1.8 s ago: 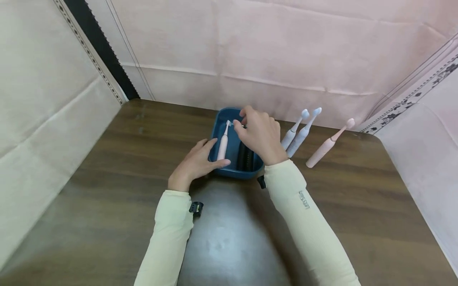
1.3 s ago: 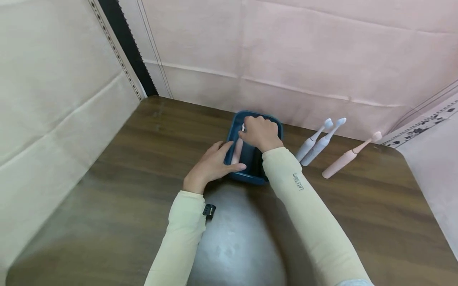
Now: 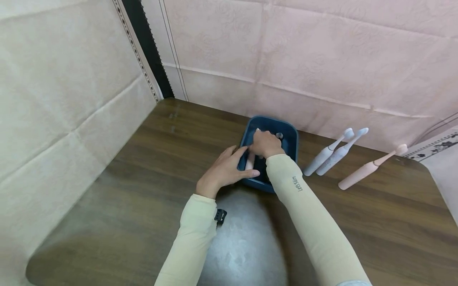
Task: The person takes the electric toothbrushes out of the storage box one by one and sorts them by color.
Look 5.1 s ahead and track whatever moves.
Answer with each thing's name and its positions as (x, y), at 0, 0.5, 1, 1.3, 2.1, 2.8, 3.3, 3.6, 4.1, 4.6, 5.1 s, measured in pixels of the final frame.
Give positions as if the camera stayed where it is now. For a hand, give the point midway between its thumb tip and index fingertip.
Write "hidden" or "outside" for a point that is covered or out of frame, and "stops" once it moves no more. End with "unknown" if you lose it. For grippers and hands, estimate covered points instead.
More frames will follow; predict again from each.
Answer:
pink electric toothbrush: (251, 156) (256, 152) (261, 132) (265, 129) (318, 138) (362, 152) (410, 174) (416, 179) (402, 173) (399, 167) (392, 167)
right hand: (250, 149) (254, 146) (260, 124) (264, 121) (317, 128) (361, 145) (409, 166) (418, 170) (406, 166) (401, 161) (393, 161)

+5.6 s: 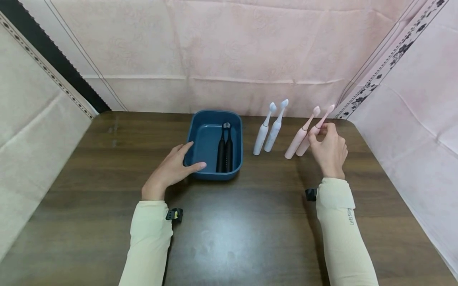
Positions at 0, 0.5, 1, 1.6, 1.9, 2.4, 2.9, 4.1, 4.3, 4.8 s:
right hand: (316, 129) (323, 128) (335, 123) (289, 123) (255, 118) (224, 109) (215, 120) (214, 128) (215, 132) (216, 142)

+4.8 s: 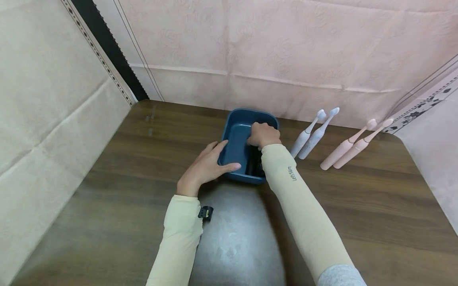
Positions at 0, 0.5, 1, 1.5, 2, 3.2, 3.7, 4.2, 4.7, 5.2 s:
slim black electric toothbrush: (253, 152) (252, 151) (249, 147) (255, 143) (260, 143) (330, 143) (324, 154) (313, 159) (309, 162) (310, 165)
right hand: (250, 142) (246, 140) (243, 131) (250, 129) (257, 129) (328, 132) (323, 143) (312, 149) (309, 153) (309, 157)

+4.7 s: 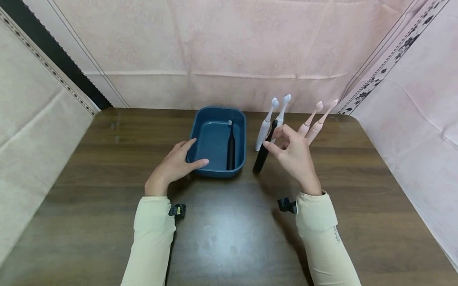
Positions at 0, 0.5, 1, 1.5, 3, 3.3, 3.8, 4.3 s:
large black electric toothbrush: (231, 145) (231, 145) (231, 145) (231, 145) (231, 145) (231, 145) (231, 145) (221, 148)
right hand: (268, 141) (268, 145) (269, 145) (271, 142) (232, 141) (224, 137) (219, 138) (219, 145)

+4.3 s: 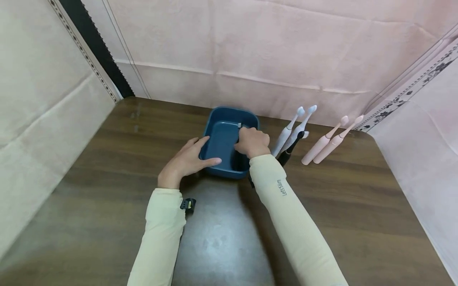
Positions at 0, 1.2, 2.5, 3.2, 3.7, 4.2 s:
large black electric toothbrush: (239, 149) (239, 144) (240, 131) (324, 142) (372, 144) (334, 141)
right hand: (237, 146) (237, 144) (239, 128) (325, 142) (373, 145) (334, 140)

